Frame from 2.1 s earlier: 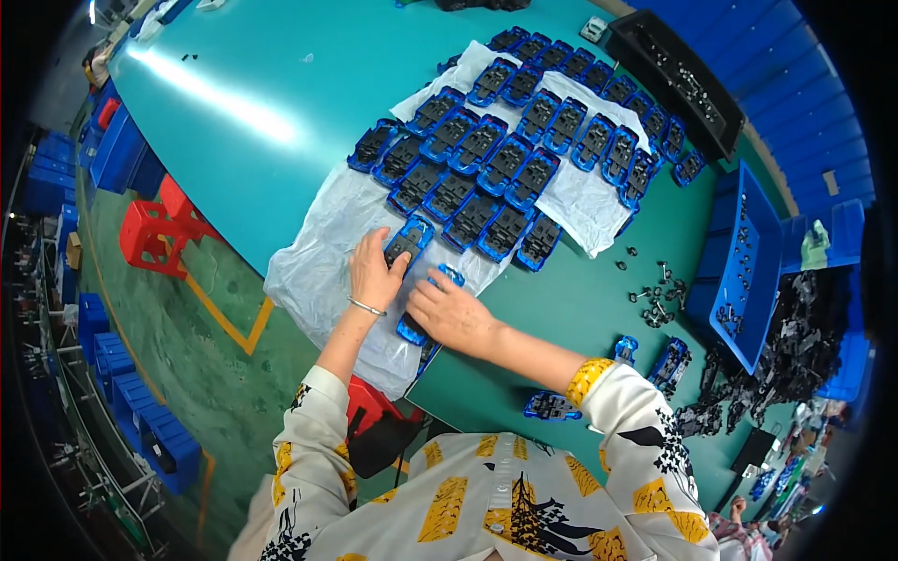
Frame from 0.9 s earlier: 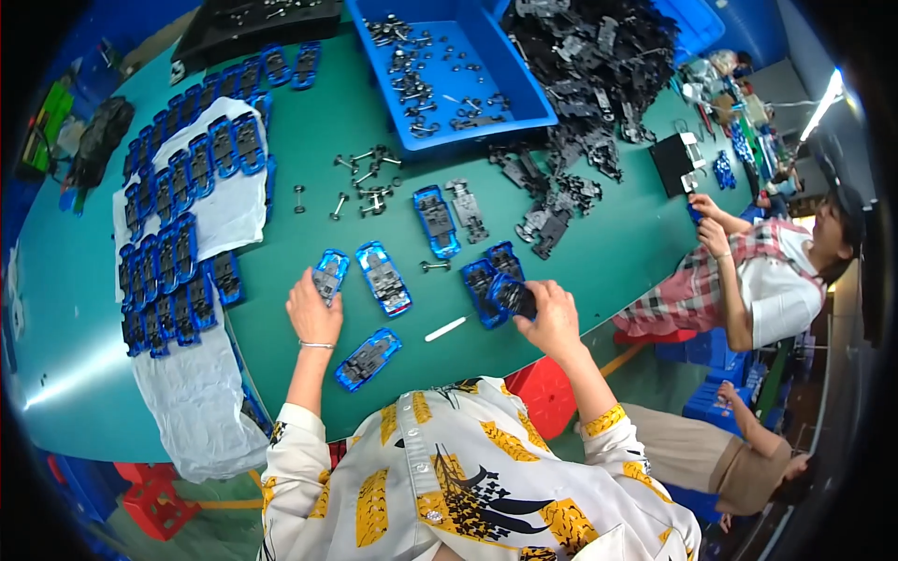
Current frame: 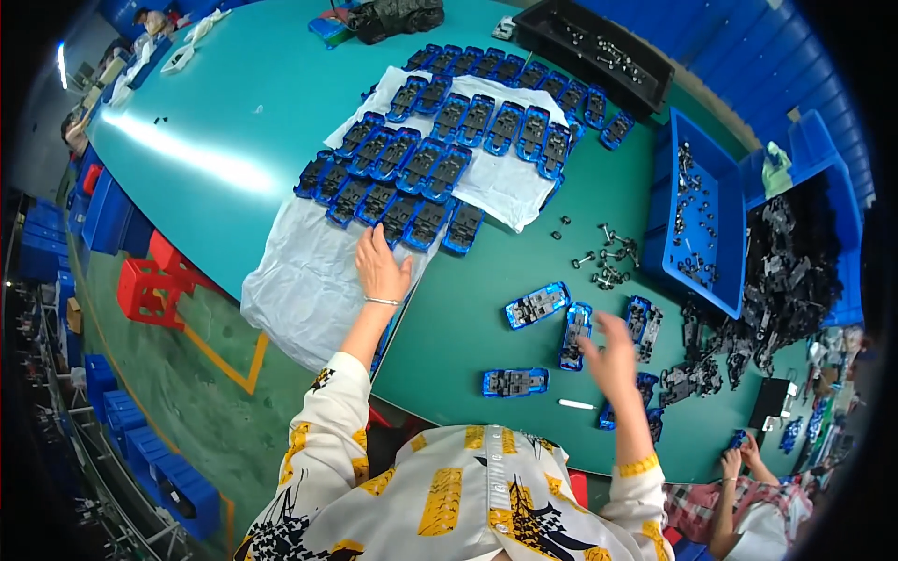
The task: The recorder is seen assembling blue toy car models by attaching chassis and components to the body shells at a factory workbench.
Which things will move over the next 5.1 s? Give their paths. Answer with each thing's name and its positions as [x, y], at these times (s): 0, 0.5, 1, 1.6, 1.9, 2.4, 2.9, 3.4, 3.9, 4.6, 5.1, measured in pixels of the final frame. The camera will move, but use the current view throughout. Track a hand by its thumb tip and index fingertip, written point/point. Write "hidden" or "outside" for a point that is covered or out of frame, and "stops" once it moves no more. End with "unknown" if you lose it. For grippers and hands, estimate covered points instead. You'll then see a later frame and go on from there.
blue toy car shell: [397, 220] [395, 233] [378, 268] [378, 271] [374, 272] [443, 310] [472, 309] [481, 311] stops
blue toy car shell: [425, 224] [432, 223] [435, 222] [438, 222] [435, 246] [565, 326] [595, 407] [579, 447] [609, 447] [596, 438] [573, 399]
left hand: [409, 258]/[380, 223] [397, 268]/[369, 240] [388, 302]/[355, 274] [390, 300]/[355, 271] [385, 301]/[355, 273] [442, 336]/[423, 305] [468, 334]/[456, 299] [590, 388]/[602, 417] [600, 411]/[615, 420] [593, 404]/[606, 415] [565, 367]/[588, 375]
right hand: [589, 341]/[605, 316] [431, 252]/[455, 219] [424, 228]/[472, 204] [424, 229]/[470, 211] [426, 268]/[467, 237] [549, 348]/[593, 322] [579, 427]/[622, 404] [593, 454]/[598, 429] [633, 418]/[641, 405] [617, 407]/[617, 398] [613, 307]/[613, 303]

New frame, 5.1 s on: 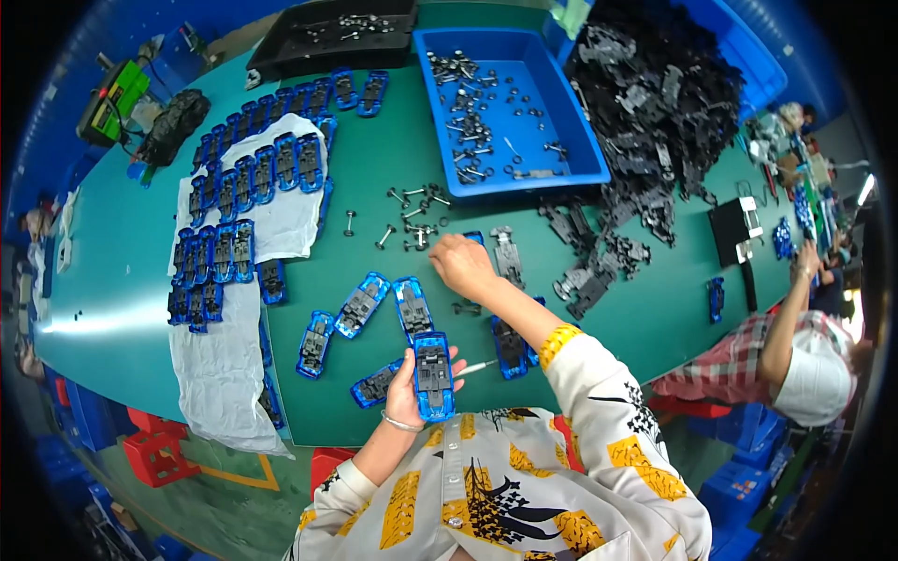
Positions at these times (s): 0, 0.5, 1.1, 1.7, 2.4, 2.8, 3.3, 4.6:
blue toy car shell: [432, 376] [423, 360] [433, 370] [439, 372] [414, 356] [429, 356] [434, 359] [452, 370]
metal axle with black wheels: hidden hidden [431, 291] [433, 343] [405, 330] [420, 328] [425, 332] hidden
metal axle with black wheels: hidden hidden [425, 268] [425, 268] [418, 300] [432, 372] [440, 391] [457, 400]
left hand: [408, 349]/[446, 342] [395, 338]/[429, 329] [406, 345]/[440, 336] [413, 349]/[443, 344] [385, 339]/[417, 325] [399, 336]/[431, 324] [406, 342]/[436, 330] [424, 348]/[453, 343]
right hand: [439, 261]/[440, 257] [440, 270]/[439, 266] [443, 294]/[448, 282] [443, 344]/[447, 341] [441, 298]/[436, 293] [456, 371]/[450, 366] [457, 389]/[454, 386] [461, 349]/[460, 341]

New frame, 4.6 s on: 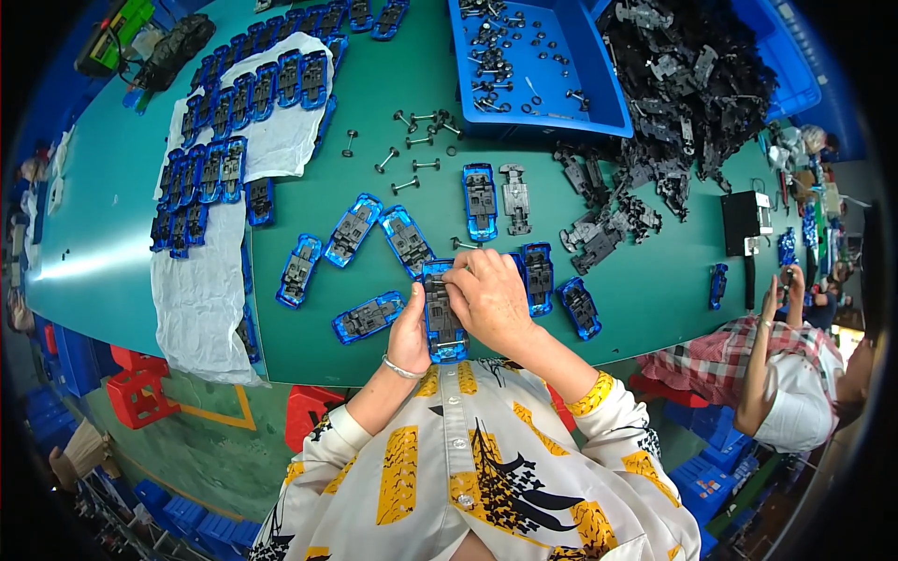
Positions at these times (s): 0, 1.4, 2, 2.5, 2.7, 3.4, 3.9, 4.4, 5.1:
blue toy car shell: [445, 311] [437, 306] [436, 310] [448, 317] [448, 324] [412, 334] [390, 329] stops
dark gray chassis plate: [596, 250] [608, 249] [629, 283] [634, 286] [595, 283] [439, 316] [431, 349] [423, 354] [387, 331]
metal axle with black wheels: hidden [435, 277] [435, 280] [444, 287] [448, 290] [409, 301] [384, 297] [386, 294] hidden
metal axle with black wheels: [448, 344] [450, 339] [449, 343] [457, 353] [457, 360] [410, 372] [383, 364] [383, 360] hidden
left hand: [416, 284]/[449, 281] [407, 279]/[447, 273] [407, 281]/[446, 275] [421, 285]/[461, 282] [420, 293]/[461, 287] [385, 306]/[420, 304] [361, 303]/[398, 296] [362, 299]/[399, 293] [368, 299]/[406, 291]
right hand: [457, 287]/[457, 278] [618, 249]/[623, 249] [626, 304]/[631, 295] [637, 288]/[629, 286] [607, 287]/[604, 285] [460, 305]/[453, 311] [455, 338]/[447, 345] [449, 347]/[441, 352] [417, 334]/[424, 315]

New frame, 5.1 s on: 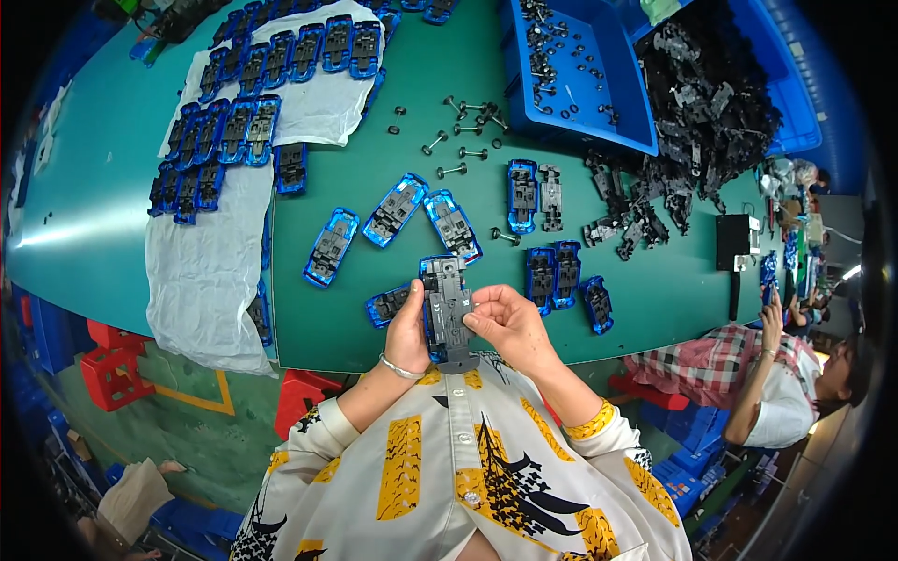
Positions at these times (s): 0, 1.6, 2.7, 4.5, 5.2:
blue toy car shell: [441, 310] [444, 313] [447, 312] [449, 287] [453, 289]
dark gray chassis plate: [450, 314] [449, 316] [450, 315] [450, 288] [455, 291]
left hand: [415, 281]/[454, 276] [453, 306]/[454, 285] [456, 305]/[452, 291] [453, 279]/[439, 264] [446, 279]/[439, 264]
right hand: [470, 319]/[475, 300] [466, 317]/[478, 315] [457, 327]/[464, 301] [466, 322]/[491, 290] [470, 322]/[496, 294]

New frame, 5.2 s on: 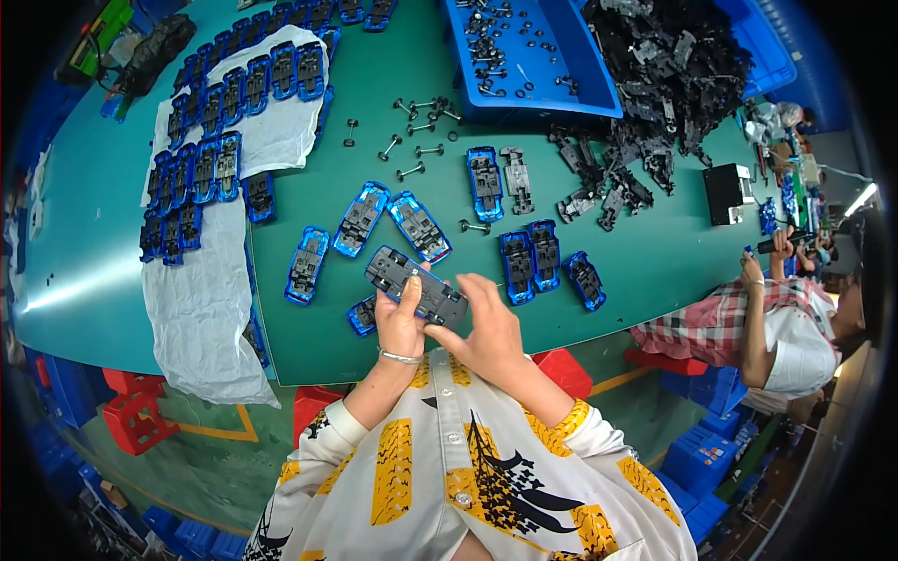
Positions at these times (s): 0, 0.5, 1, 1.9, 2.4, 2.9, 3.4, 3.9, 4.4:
blue toy car shell: [415, 288] [412, 281] [607, 262] [645, 261] stops
blue toy car shell: [516, 268] [516, 268] [516, 268] [516, 268] [517, 260] [508, 265] [454, 319] [452, 324] [454, 327]
dark gray chassis plate: [417, 289] [410, 284] [608, 258] [647, 260] stops
left hand: [416, 278]/[409, 264] [397, 280]/[398, 258] [498, 291]/[495, 268] [423, 295]/[420, 278] [448, 305]/[448, 288] [459, 293]/[459, 279] [421, 273]/[468, 284] [425, 280]/[470, 292] [430, 283]/[472, 297]
right hand: [445, 318]/[466, 286] [437, 309]/[441, 297] [610, 272]/[605, 270] [556, 276]/[577, 258] [511, 280]/[538, 251] [503, 283]/[531, 247] [476, 280]/[478, 262] [472, 280]/[471, 269] [461, 278]/[461, 272]

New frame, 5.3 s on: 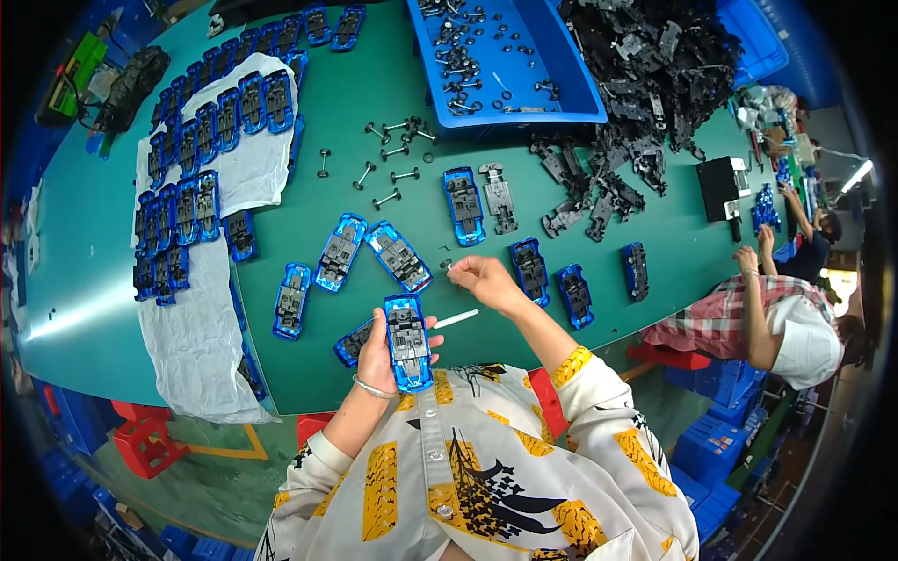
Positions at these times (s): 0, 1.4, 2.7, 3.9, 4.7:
blue toy car shell: [408, 342] [400, 333] [419, 315] [426, 317] [414, 339]
dark gray chassis plate: [599, 219] [599, 219] [599, 219] [491, 351] [488, 327]
metal axle with black wheels: [449, 266] [389, 303] [414, 286] [425, 288] [413, 309]
metal axle with black wheels: [386, 198] [386, 200] hidden [438, 351] [421, 373]
left hand: [375, 310]/[421, 308] [361, 306]/[407, 295] [384, 286]/[429, 278] [390, 288]/[437, 282] [381, 302]/[428, 301]
right hand: [457, 272]/[457, 272] [404, 215]/[405, 210] [449, 361]/[442, 346] [515, 333]/[511, 329] [503, 328]/[499, 327]

